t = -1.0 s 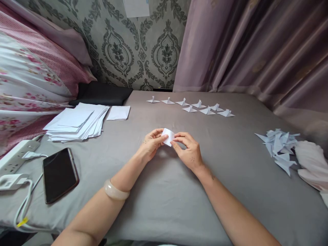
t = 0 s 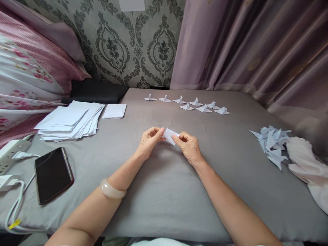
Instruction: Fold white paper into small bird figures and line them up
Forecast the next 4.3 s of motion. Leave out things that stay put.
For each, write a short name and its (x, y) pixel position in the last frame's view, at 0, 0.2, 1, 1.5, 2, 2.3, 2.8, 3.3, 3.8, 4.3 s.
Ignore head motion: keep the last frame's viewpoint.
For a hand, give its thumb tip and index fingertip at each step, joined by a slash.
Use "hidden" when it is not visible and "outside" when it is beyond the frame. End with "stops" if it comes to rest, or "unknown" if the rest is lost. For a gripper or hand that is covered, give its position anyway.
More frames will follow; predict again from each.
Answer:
small white folded paper: (171, 136) (172, 137) (176, 137) (174, 139) (170, 141) (166, 139) (163, 141) (165, 141) (163, 140) (165, 138)
left hand: (165, 130)/(165, 134) (165, 131)/(163, 136) (179, 146)/(176, 137) (179, 145)/(174, 137) (171, 137)/(168, 135) (165, 134)/(161, 132) (160, 137)/(154, 130) (163, 142)/(165, 141) (163, 153)/(163, 153) (167, 149)/(164, 151)
right hand: (172, 136)/(177, 143) (173, 136)/(180, 143) (180, 132)/(179, 139) (178, 134)/(178, 142) (177, 133)/(177, 134) (176, 138)/(180, 130) (176, 144)/(167, 144) (168, 152)/(166, 145) (173, 152)/(171, 152) (175, 152)/(172, 151)

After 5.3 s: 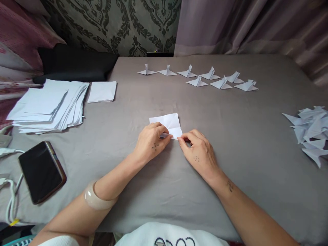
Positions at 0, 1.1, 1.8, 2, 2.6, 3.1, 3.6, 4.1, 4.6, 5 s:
small white folded paper: (168, 126) (168, 126) (169, 127) (168, 126) (168, 126) (168, 127) (187, 127) (187, 126) (182, 125) (180, 125)
left hand: (170, 135)/(167, 137) (170, 134)/(168, 135) (169, 134)/(168, 134) (169, 134)/(168, 133) (164, 135)/(165, 133) (163, 136)/(166, 134) (168, 140)/(169, 136) (170, 137)/(171, 138) (170, 135)/(170, 135) (169, 134)/(167, 132)
right hand: (181, 139)/(180, 142) (183, 139)/(186, 145) (189, 134)/(194, 131) (180, 140)/(174, 140) (177, 148)/(168, 138) (176, 144)/(171, 138) (187, 144)/(178, 141) (183, 141)/(181, 143) (185, 134)/(184, 138) (185, 134)/(184, 137)

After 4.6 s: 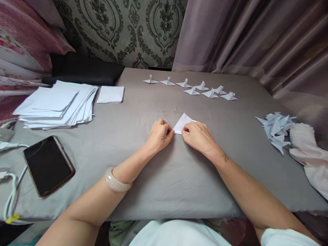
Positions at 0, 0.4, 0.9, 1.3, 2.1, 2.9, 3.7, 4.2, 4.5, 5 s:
left hand: (172, 131)/(172, 132) (172, 131)/(170, 130) (164, 132)/(169, 130) (172, 136)/(180, 137) (172, 138)/(182, 135) (170, 140)/(183, 135) (171, 139)/(181, 137) (175, 130)/(174, 132) (174, 131)/(174, 133) (175, 137)/(174, 136)
right hand: (185, 130)/(184, 134) (186, 130)/(184, 133) (186, 131)/(184, 133) (186, 132)/(184, 133) (189, 139)/(185, 134) (188, 141)/(184, 133) (189, 142)/(182, 134) (191, 141)/(182, 136) (192, 139)/(185, 132) (190, 142)/(180, 135)

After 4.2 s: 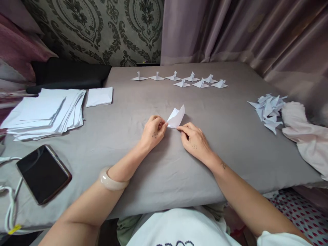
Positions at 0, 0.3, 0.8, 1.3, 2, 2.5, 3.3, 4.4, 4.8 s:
left hand: (167, 124)/(167, 127) (167, 125)/(167, 127) (168, 131)/(167, 131) (164, 125)/(164, 123) (163, 124)/(165, 126) (166, 122)/(165, 126) (171, 124)/(171, 127) (164, 123)/(164, 121) (164, 130)/(171, 127)
right hand: (185, 133)/(176, 130) (185, 131)/(177, 124) (183, 134)/(174, 128) (186, 129)/(176, 122) (183, 132)/(173, 128) (184, 132)/(174, 130) (183, 133)/(173, 128) (184, 131)/(173, 129) (183, 131)/(172, 126)

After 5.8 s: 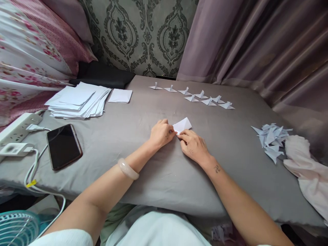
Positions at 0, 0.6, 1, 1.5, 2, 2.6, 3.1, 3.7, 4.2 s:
small white folded paper: (182, 125) (182, 126) (181, 126) (184, 126) (185, 126) (172, 121) (172, 121) (172, 124) (170, 126)
left hand: (176, 132)/(173, 134) (174, 131)/(172, 131) (166, 131)/(171, 127) (178, 134)/(184, 132) (169, 133)/(183, 130) (170, 130)/(173, 130) (173, 133)/(179, 129) (177, 136)/(171, 140) (172, 134)/(168, 138)
right hand: (183, 139)/(177, 139) (178, 133)/(184, 132) (182, 135)/(185, 131) (185, 127)/(189, 131) (193, 126)/(190, 124) (193, 126)/(189, 123) (182, 138)/(177, 135) (182, 138)/(178, 135) (181, 138)/(179, 140)

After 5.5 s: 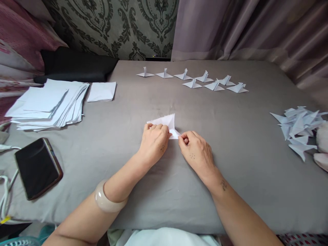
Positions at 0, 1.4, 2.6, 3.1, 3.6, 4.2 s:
small white folded paper: (167, 125) (167, 125) (168, 126) (178, 121) (179, 124) (176, 123)
left hand: (168, 132)/(166, 135) (168, 133)/(167, 135) (163, 138)/(169, 135) (172, 133)/(174, 134) (169, 142)/(171, 141) (167, 137)/(167, 139)
right hand: (182, 138)/(182, 141) (174, 136)/(184, 129) (186, 138)/(187, 130) (184, 139)/(178, 137) (181, 141)/(178, 140) (179, 135)/(182, 141)

